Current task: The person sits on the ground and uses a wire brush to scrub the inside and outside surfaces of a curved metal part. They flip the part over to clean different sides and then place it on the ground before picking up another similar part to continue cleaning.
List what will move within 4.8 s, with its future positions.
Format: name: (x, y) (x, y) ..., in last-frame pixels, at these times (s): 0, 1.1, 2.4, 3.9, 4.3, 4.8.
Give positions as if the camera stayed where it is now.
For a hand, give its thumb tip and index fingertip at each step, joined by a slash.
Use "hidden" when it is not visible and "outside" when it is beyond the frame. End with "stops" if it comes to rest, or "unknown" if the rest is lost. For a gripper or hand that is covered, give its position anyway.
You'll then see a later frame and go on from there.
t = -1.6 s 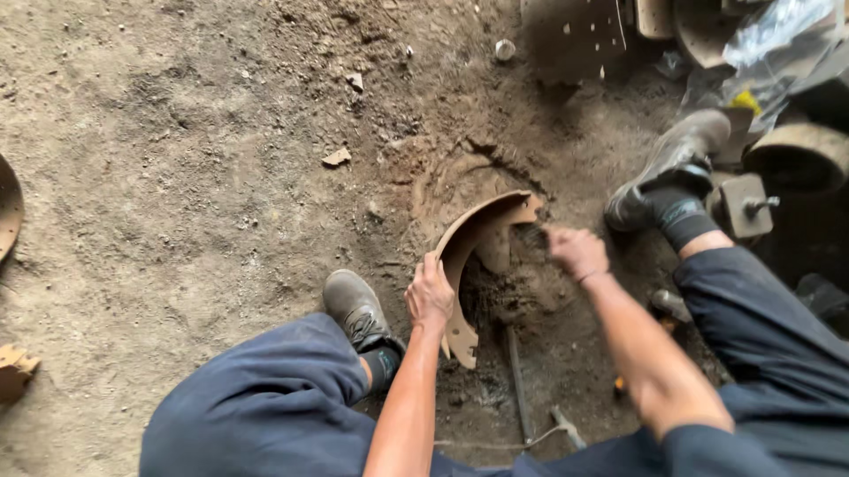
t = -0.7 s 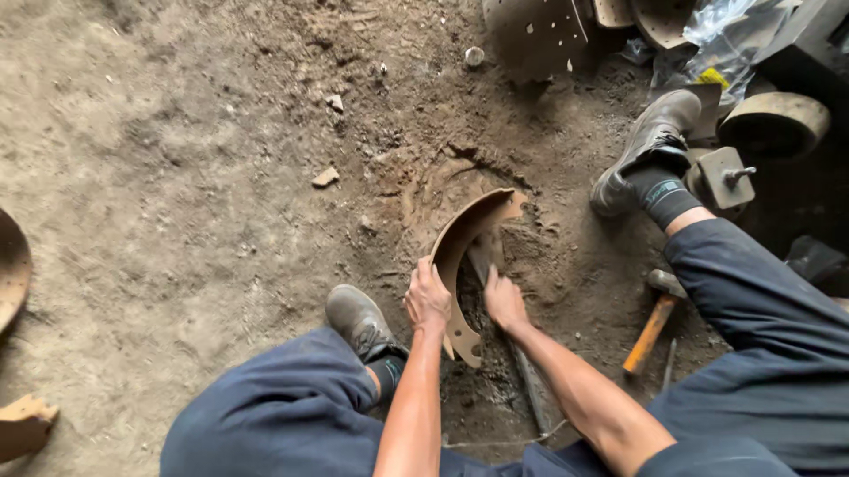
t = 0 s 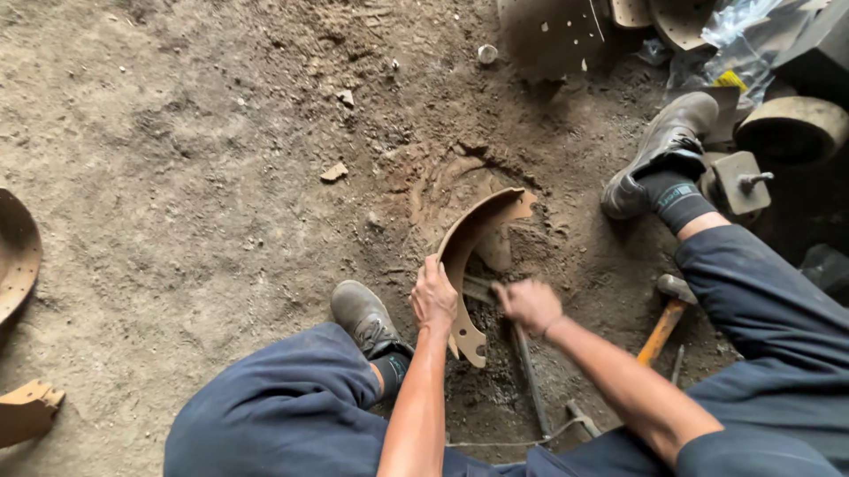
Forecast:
wire brush: (483, 290) (485, 281) (486, 288) (527, 230) (527, 231) (502, 244)
right hand: (497, 281)/(512, 303) (501, 282)/(512, 284) (504, 284)/(526, 291) (540, 230)/(543, 261) (537, 231)/(541, 260) (524, 235)/(533, 261)

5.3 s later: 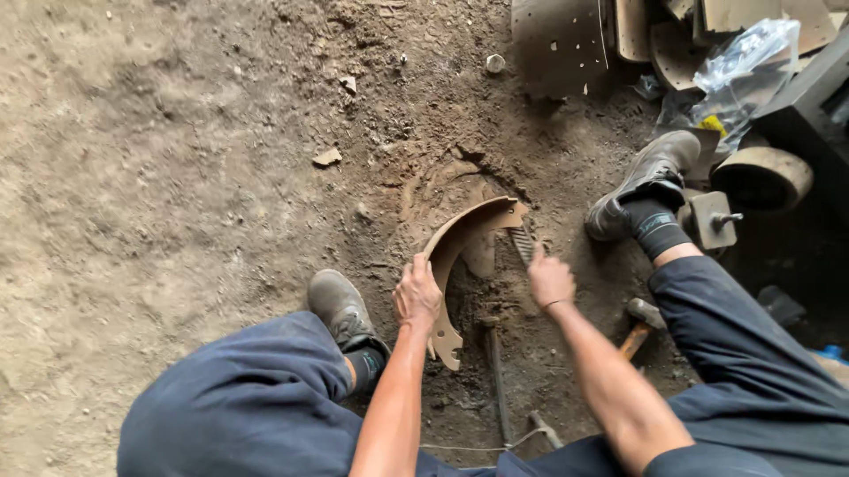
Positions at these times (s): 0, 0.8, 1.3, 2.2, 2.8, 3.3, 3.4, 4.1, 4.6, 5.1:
wire brush: (524, 245) (516, 247) (533, 226) (491, 247) (500, 241) (496, 248) (505, 236) (504, 256) (515, 283) (473, 310)
left hand: (428, 263)/(424, 257) (429, 265)/(426, 260) (423, 264)/(422, 260) (425, 263)/(422, 255) (431, 264)/(425, 256) (433, 264)/(430, 254) (432, 267)/(428, 257) (432, 273)/(429, 266) (456, 264)/(434, 229) (510, 205)/(511, 189)
right hand: (536, 241)/(538, 269) (522, 250)/(525, 272) (543, 237)/(537, 264) (489, 256)/(476, 271) (494, 245)/(481, 261) (495, 247)/(485, 255) (501, 244)/(485, 255) (500, 268)/(490, 281) (493, 302)/(494, 310) (457, 325)/(456, 344)

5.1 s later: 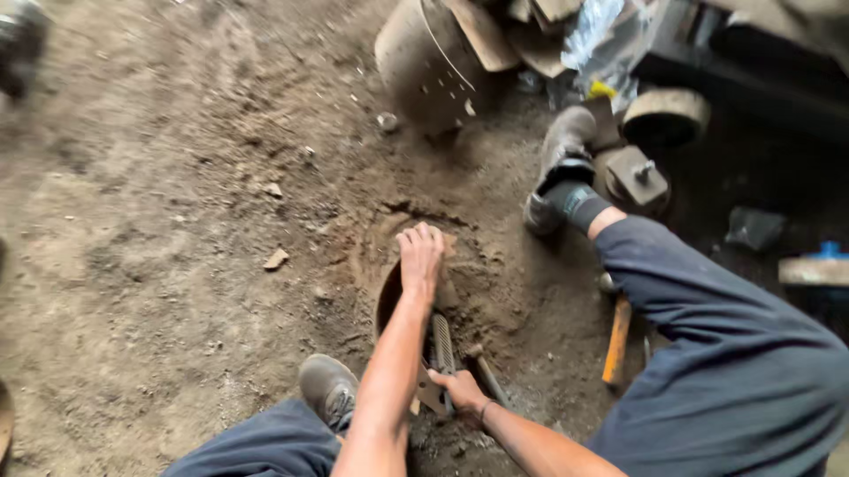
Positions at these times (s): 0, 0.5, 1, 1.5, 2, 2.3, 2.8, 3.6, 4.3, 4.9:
curved rusty metal brake shoe: (395, 305) (391, 296) (361, 252) (336, 226) (332, 215) (343, 214) (344, 221) (420, 280) (383, 244) (383, 240)
wire brush: (443, 351) (455, 280) (463, 277) (473, 271) (398, 139) (339, 131) (399, 164) (491, 258) (453, 277) (450, 266)
left hand: (431, 243)/(425, 228) (357, 230)/(319, 228) (306, 337)/(263, 350) (291, 286)/(268, 287) (263, 230)/(251, 255) (279, 235)/(267, 250) (307, 282)/(287, 284) (432, 322)/(408, 288) (351, 259)/(343, 232) (357, 260)/(351, 243)
right hand: (432, 373)/(438, 391) (457, 321)/(457, 318) (486, 313)/(495, 303) (485, 307)/(497, 307) (403, 175)/(415, 173) (361, 153)/(367, 144) (408, 194)/(412, 186) (493, 294)/(501, 286) (453, 303)/(469, 295) (438, 271)/(446, 283)

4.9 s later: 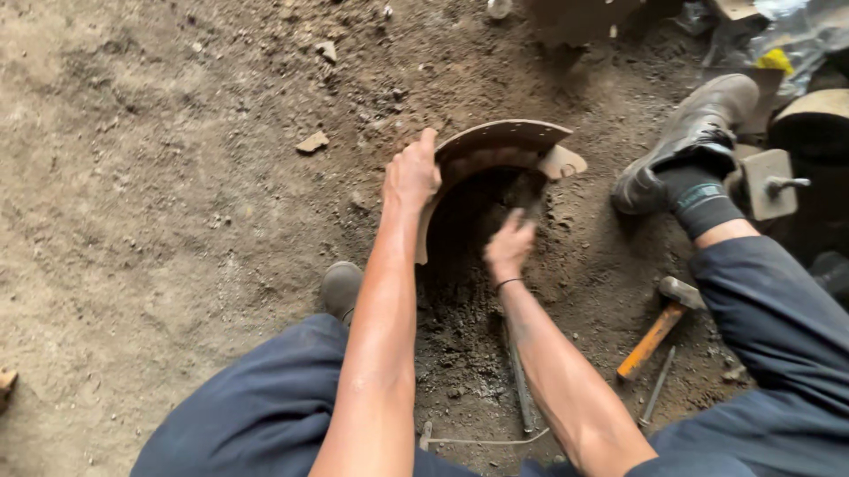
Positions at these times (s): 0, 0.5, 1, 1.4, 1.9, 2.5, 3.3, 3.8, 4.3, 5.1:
wire brush: (525, 201) (468, 214) (449, 240) (470, 217) (493, 211) (521, 199) (486, 211) (479, 209) (440, 241) (459, 220)
left hand: (429, 162)/(428, 139) (429, 166)/(427, 144) (425, 163)/(426, 144) (431, 166)/(430, 152) (424, 169)/(423, 152) (424, 172)/(422, 156) (424, 167)/(426, 150) (420, 172)/(414, 164) (416, 173)/(410, 170) (412, 177)/(407, 171)
right hand: (511, 203)/(510, 216) (471, 214)/(478, 232) (450, 241)/(466, 253) (470, 223)/(478, 240) (493, 215)/(502, 232) (502, 210)/(519, 224) (478, 215)/(489, 233) (493, 207)/(487, 227) (439, 250)/(453, 266) (477, 210)/(494, 237)

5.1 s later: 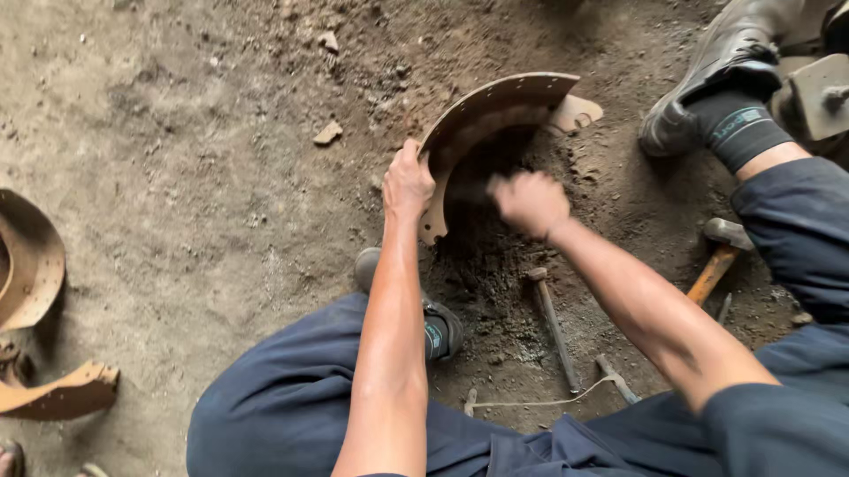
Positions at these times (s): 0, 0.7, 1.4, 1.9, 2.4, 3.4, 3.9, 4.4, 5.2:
wire brush: (478, 193) (462, 243) (451, 250) (453, 244) (450, 269) (458, 264) (457, 249) (459, 267) (457, 223)
right hand: (494, 181)/(517, 206) (475, 242)/(496, 261) (458, 260)/(466, 265) (456, 245)/(455, 252) (450, 284)/(450, 274) (463, 278)/(464, 282) (461, 257)/(463, 266) (463, 279)/(470, 287) (462, 243)/(464, 255)

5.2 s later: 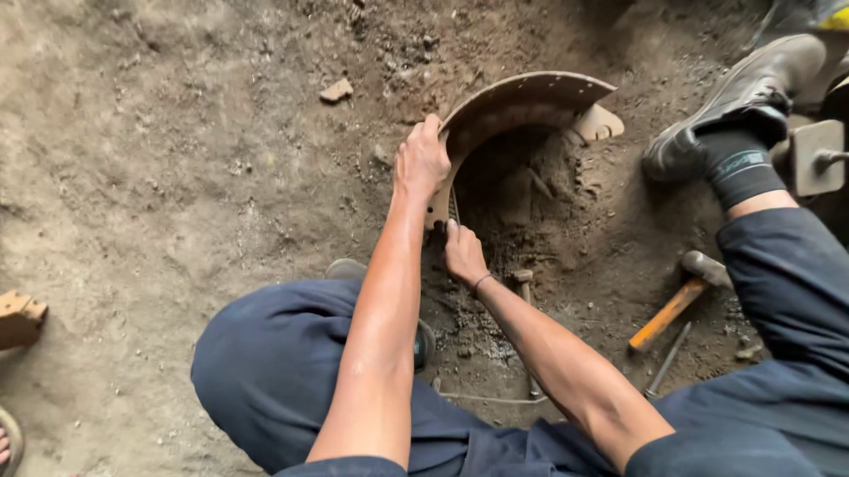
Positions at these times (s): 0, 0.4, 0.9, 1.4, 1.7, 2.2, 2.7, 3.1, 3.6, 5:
wire brush: (451, 212) (457, 208) (466, 203) (550, 160) (468, 197) (490, 179) (574, 163) (551, 160) (478, 199) (492, 192)
right hand: (453, 232)/(451, 245) (464, 217)/(463, 236) (476, 210)/(484, 229) (553, 159)/(554, 178) (479, 201)/(482, 220) (498, 182)/(493, 208) (561, 168)/(552, 187) (545, 178)/(549, 188) (495, 205)/(503, 206) (512, 188)/(531, 209)

